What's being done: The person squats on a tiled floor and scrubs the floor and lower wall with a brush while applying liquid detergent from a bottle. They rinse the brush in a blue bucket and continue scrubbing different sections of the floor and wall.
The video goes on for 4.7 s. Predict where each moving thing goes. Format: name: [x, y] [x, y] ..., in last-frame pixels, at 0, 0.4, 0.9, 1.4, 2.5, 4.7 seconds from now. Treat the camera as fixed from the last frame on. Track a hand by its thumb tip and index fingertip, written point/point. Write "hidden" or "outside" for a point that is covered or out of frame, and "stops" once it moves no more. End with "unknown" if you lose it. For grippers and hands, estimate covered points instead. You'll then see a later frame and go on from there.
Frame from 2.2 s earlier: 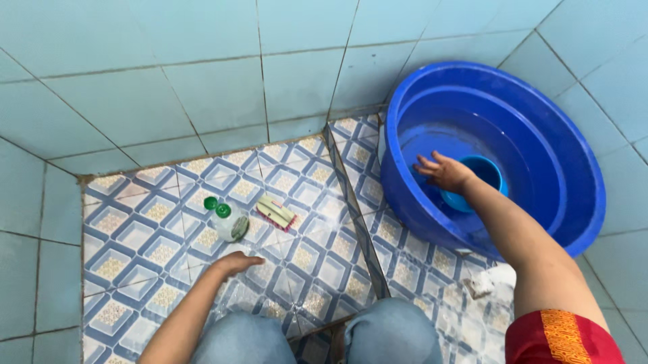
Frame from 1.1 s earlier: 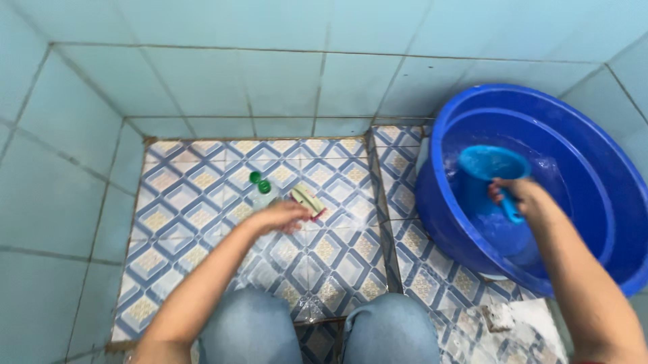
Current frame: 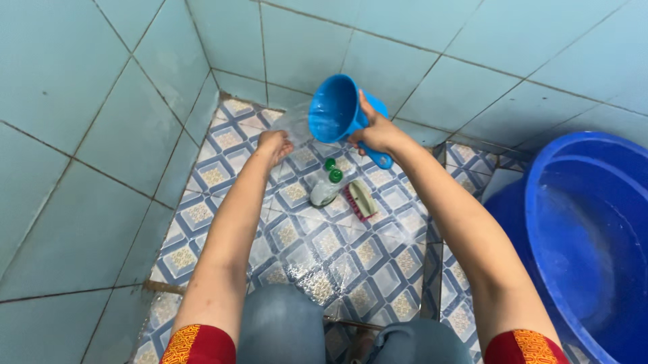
blue plastic water dipper: [344, 110] [321, 105] [350, 86] [619, 121] [631, 157] hidden
detergent bottle with green cap: [326, 188] [326, 188] [326, 188] [326, 188] [311, 155] [234, 162]
left hand: [287, 131]/[290, 134] [279, 136]/[284, 137] [301, 129]/[305, 131] [306, 195]/[304, 173] [318, 169]/[307, 157] [251, 175]/[234, 174]
right hand: [352, 142]/[360, 89] [327, 137]/[328, 84] [366, 142]/[331, 108] [567, 198]/[565, 143] [625, 190]/outside unknown

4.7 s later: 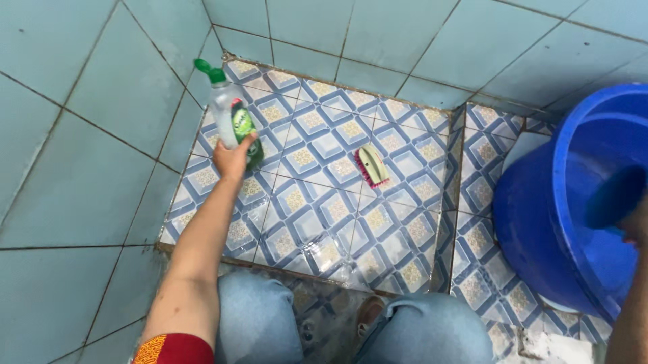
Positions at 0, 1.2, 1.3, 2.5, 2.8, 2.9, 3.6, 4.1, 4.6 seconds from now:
detergent bottle with green cap: [234, 119] [296, 129] [300, 128] [250, 119] [225, 122] [220, 121] [197, 135] [210, 138] [278, 145]
cream scrub brush with red bristles: [372, 166] [327, 196] [367, 161] [279, 186] [360, 127] [283, 158] [268, 173] [346, 129] [341, 152]
left hand: [254, 135]/[238, 135] [304, 151]/[286, 140] [306, 152]/[287, 139] [259, 143]/[238, 133] [241, 147]/[220, 138] [236, 145]/[215, 139] [216, 156]/[194, 153] [227, 160]/[204, 152] [273, 170]/[260, 154]

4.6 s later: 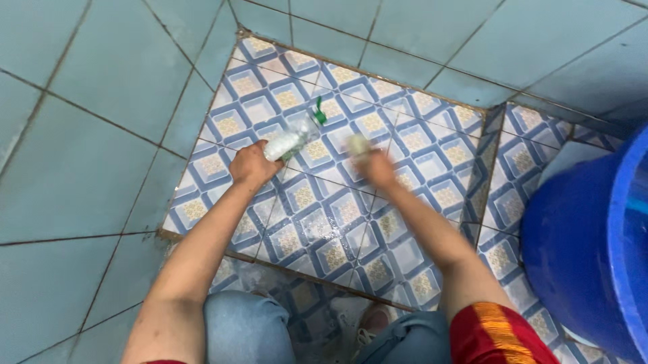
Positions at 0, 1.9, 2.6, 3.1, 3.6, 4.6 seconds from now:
detergent bottle with green cap: [290, 139] [284, 119] [278, 114] [310, 117] [319, 119] [320, 124]
cream scrub brush with red bristles: [359, 149] [371, 143] [417, 136] [379, 178] [365, 221] [347, 199]
left hand: [283, 165]/[271, 146] [292, 148]/[273, 135] [288, 142]/[268, 129] [318, 142]/[301, 131] [327, 143]/[310, 134] [329, 149]/[314, 140]
right hand: [357, 160]/[358, 166] [353, 166]/[362, 170] [402, 137]/[410, 138] [394, 179]/[381, 189] [374, 232]/[376, 222] [355, 208]/[349, 206]

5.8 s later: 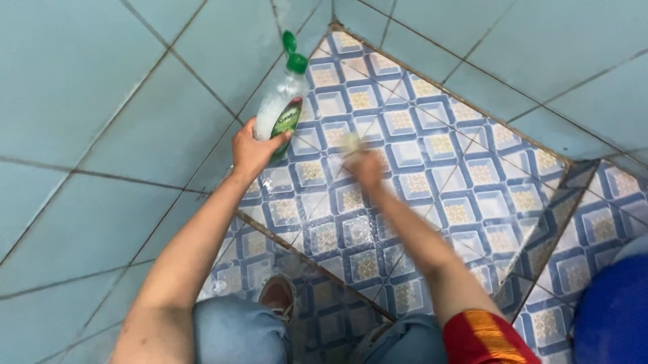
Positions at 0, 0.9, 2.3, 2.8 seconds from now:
detergent bottle with green cap: [281, 106] [263, 113] [217, 144] [245, 129]
cream scrub brush with red bristles: [352, 146] [274, 181] [322, 132] [323, 146]
left hand: [291, 134]/[268, 119] [269, 144]/[247, 123] [228, 170]/[206, 151] [255, 159]/[236, 142]
right hand: [354, 159]/[353, 164] [284, 194]/[279, 181] [311, 130]/[308, 140] [323, 167]/[326, 165]

